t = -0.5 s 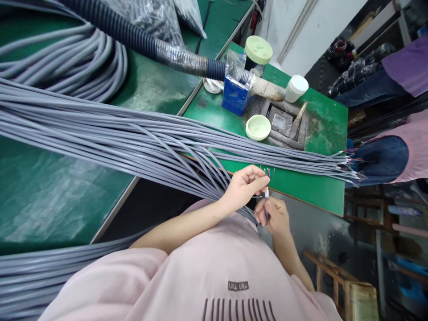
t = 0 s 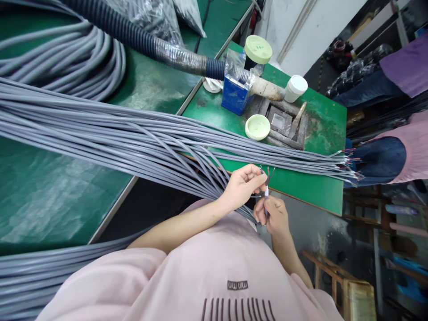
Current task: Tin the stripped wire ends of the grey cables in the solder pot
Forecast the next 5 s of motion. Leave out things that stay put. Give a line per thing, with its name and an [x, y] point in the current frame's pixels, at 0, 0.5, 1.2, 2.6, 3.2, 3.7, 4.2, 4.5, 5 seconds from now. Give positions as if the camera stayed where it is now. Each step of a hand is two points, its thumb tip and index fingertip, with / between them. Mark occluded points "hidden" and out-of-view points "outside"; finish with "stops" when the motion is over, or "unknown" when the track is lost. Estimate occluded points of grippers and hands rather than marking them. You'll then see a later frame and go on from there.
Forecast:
grey cable with stripped wire ends: [266, 200] [267, 199] [291, 228] [335, 200] hidden hidden hidden hidden hidden
left hand: [269, 175]/[261, 178] [271, 182]/[263, 185] [268, 184]/[270, 177] [261, 184]/[256, 184] [278, 193]/[270, 199] [273, 185]/[270, 185] [270, 178]/[262, 182] [278, 194]/[280, 187] [272, 177]/[263, 178]
right hand: [265, 200]/[257, 211] [264, 199]/[257, 209] [293, 231]/[290, 240] [350, 205]/[338, 194] [260, 234]/[254, 229] [270, 214]/[262, 216] [268, 210]/[260, 214] [265, 211]/[258, 216] [265, 211]/[258, 210]

